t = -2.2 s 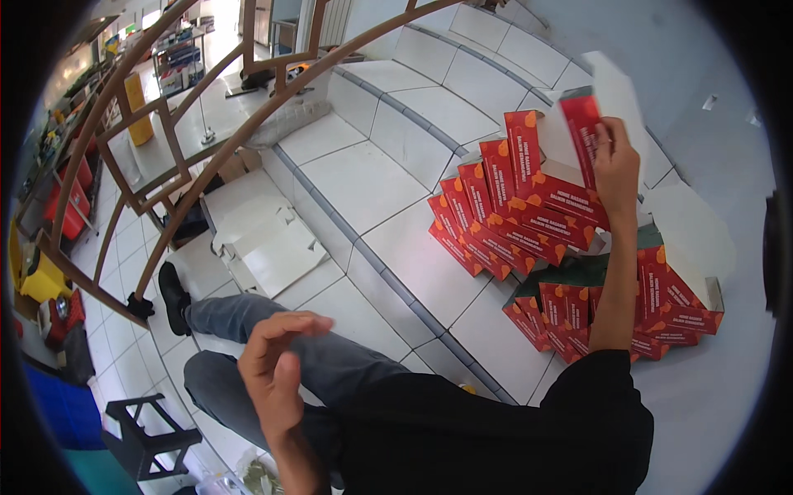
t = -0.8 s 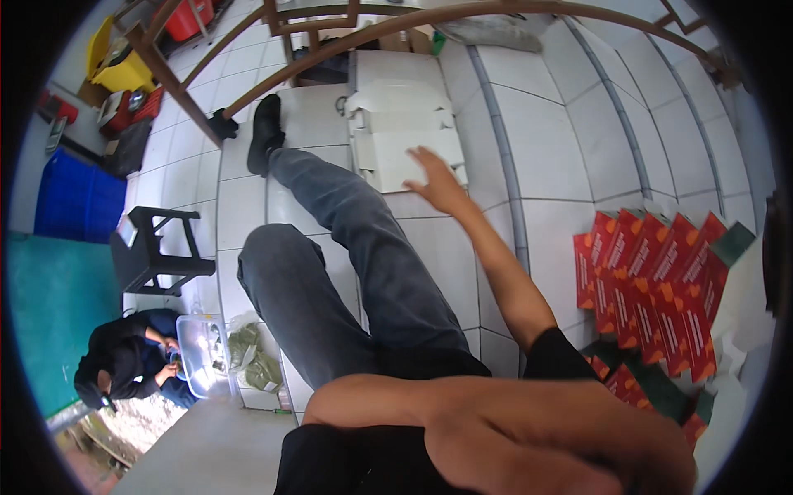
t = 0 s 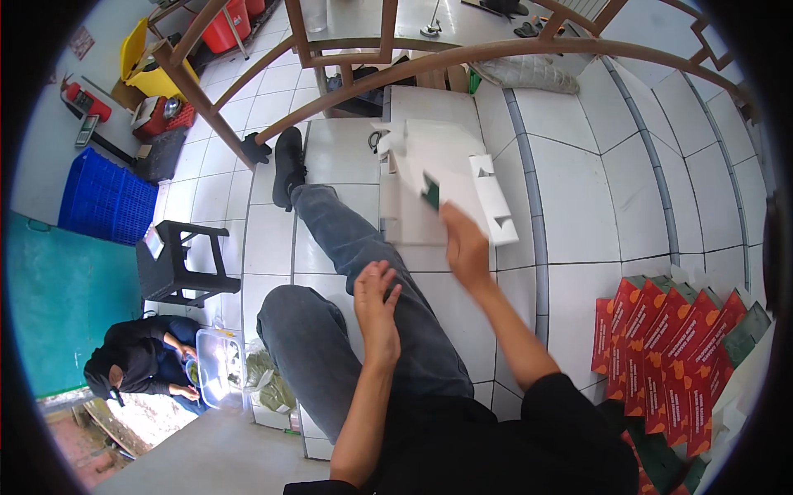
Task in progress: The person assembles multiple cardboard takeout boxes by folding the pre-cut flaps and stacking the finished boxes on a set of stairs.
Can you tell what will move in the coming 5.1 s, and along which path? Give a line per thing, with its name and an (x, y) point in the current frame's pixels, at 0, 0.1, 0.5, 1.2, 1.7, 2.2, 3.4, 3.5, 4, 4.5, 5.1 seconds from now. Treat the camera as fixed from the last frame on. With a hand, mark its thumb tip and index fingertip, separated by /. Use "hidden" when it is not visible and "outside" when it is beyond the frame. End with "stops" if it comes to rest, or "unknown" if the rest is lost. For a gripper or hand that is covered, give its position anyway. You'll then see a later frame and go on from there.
red and green takeout box: (446, 186) (376, 212) (294, 300) (261, 312) (260, 336) (245, 354) (253, 338) (243, 350) (283, 330) (254, 322) (271, 326)
left hand: (375, 272)/(381, 261) (339, 281)/(351, 263) (262, 406)/(279, 368) (231, 359)/(242, 348) (282, 340)/(281, 342) (244, 356)/(255, 333) (281, 350)/(296, 337) (277, 349)/(288, 336) (301, 338)/(303, 299) (329, 366)/(329, 353) (331, 349)/(329, 342)
right hand: (446, 228)/(439, 209) (412, 298)/(397, 281) (344, 425)/(329, 417) (321, 355)/(322, 322) (348, 386)/(340, 357) (300, 394)/(288, 385) (315, 370)/(297, 345) (310, 369)/(293, 346) (331, 363)/(332, 276) (375, 357)/(347, 354) (398, 347)/(383, 348)

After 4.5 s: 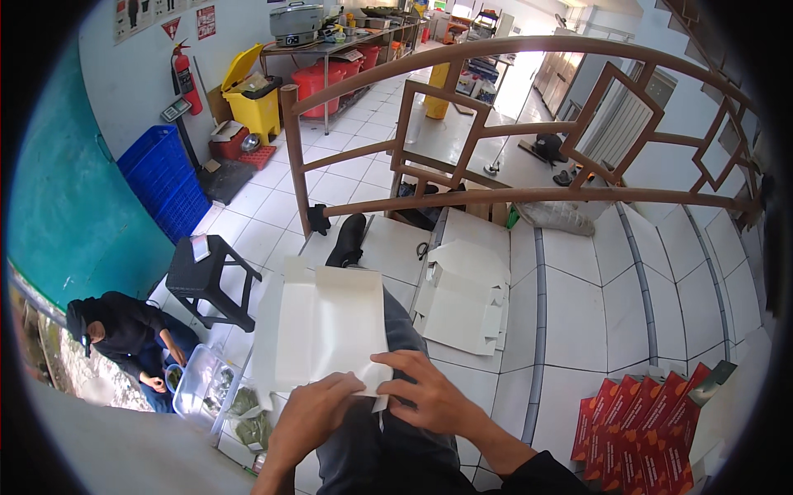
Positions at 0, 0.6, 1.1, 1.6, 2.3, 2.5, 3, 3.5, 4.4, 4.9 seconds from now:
red and green takeout box: (325, 332) (332, 343) (323, 352) (328, 347) (322, 353) (340, 331) (363, 326) (388, 362) (441, 336) (348, 325)
left hand: (353, 398)/(358, 388) (359, 386)/(357, 381) (367, 383)/(364, 380) (366, 391)/(372, 387) (387, 392)/(393, 387) (383, 390)/(391, 380) (333, 337)/(301, 320) (382, 380)/(390, 351) (386, 377)/(371, 368) (283, 371)/(279, 366)
right hand: (395, 401)/(378, 388) (414, 400)/(404, 395) (408, 402)/(400, 397) (403, 393)/(398, 386) (415, 395)/(409, 392) (417, 392)/(417, 385) (373, 397)/(368, 385) (409, 364)/(395, 353) (414, 372)/(411, 378) (349, 431)/(341, 411)

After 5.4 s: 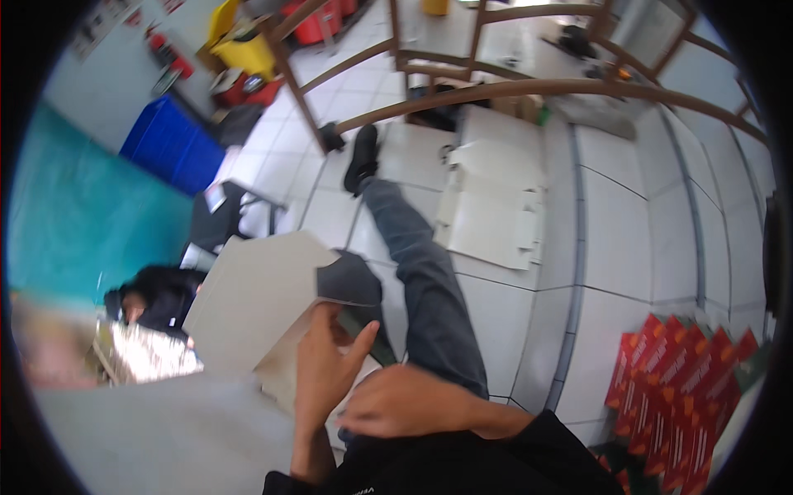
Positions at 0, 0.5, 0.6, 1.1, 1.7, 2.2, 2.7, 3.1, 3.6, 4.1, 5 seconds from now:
red and green takeout box: (285, 322) (298, 342) (298, 344) (321, 329) (613, 365) (618, 366) (612, 367) stops
red and green takeout box: (491, 208) (491, 208) (491, 208) (491, 208) (491, 208) (491, 208) (492, 206) (491, 201) (525, 167) (356, 267) (330, 267)
left hand: (372, 329)/(342, 311) (360, 334)/(362, 327) (361, 334)/(364, 327) (373, 336)/(379, 323) (402, 346)/(410, 341) (332, 316)/(341, 316) (365, 330)/(367, 329) (388, 323)/(387, 323) (388, 290)/(382, 268) (327, 318)/(331, 300) (313, 304)/(300, 297)
right hand: (357, 407)/(362, 404) (361, 338)/(366, 325) (361, 331)/(365, 324) (391, 339)/(395, 311) (607, 396)/(605, 403) (609, 399)/(603, 410) (522, 231)/(546, 229) (535, 222)/(537, 223) (578, 215)/(571, 215) (429, 274)/(432, 259) (393, 326)/(394, 302)

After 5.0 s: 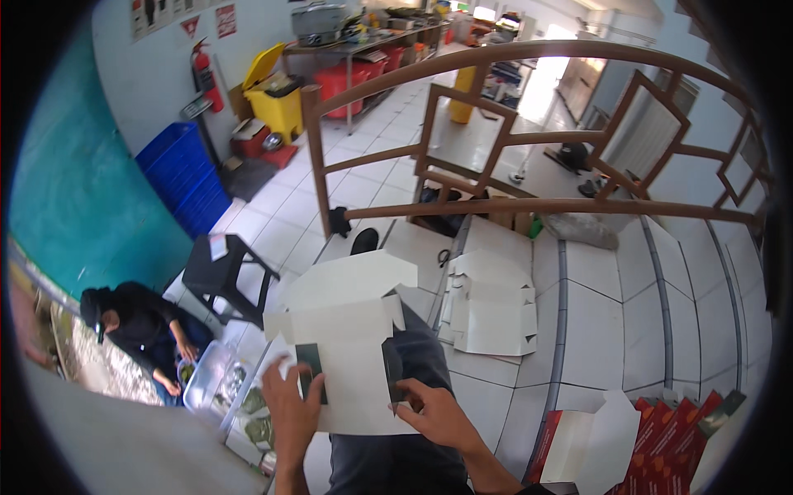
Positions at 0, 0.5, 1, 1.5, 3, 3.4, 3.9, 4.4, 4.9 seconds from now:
red and green takeout box: (344, 346) (330, 381) (323, 387) (346, 397) (344, 386) (347, 385) (382, 392) (232, 333) (303, 263)
left hand: (319, 376)/(308, 368) (361, 382)/(354, 376) (341, 377)/(344, 385) (339, 389)/(360, 378) (377, 424)/(379, 414) (382, 421)/(383, 422) (378, 416)/(377, 415) (200, 322)/(209, 317) (278, 260)/(280, 253)
right hand: (393, 407)/(395, 387) (395, 434)/(387, 394) (388, 418)/(382, 411) (377, 411)/(371, 392) (418, 447)/(405, 443) (409, 424)/(410, 420) (427, 434)/(427, 427) (486, 312)/(493, 293) (541, 194)/(544, 187)

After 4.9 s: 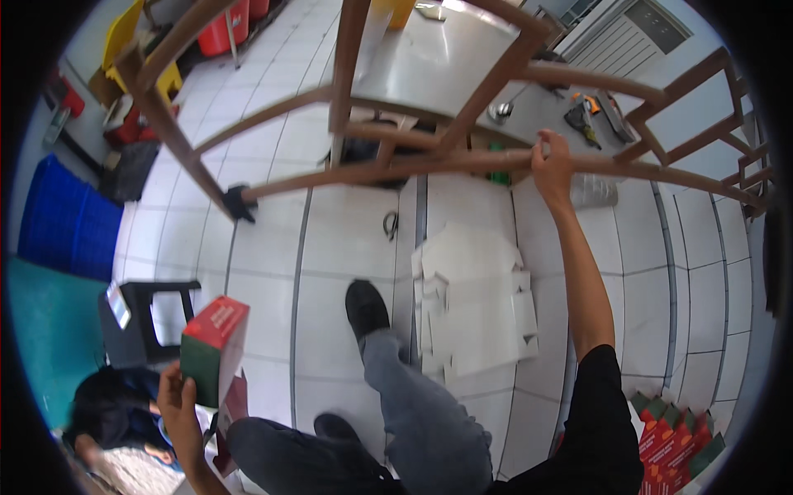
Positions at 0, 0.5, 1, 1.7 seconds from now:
red and green takeout box: (217, 359) (217, 238) (158, 309) (158, 323)
left hand: (187, 378)/(183, 360) (192, 299)/(185, 292) (185, 375)/(178, 371) (185, 385)/(175, 386)
right hand: (539, 144)/(542, 132) (517, 94)/(531, 82) (526, 85)/(543, 80) (518, 81)/(541, 76)

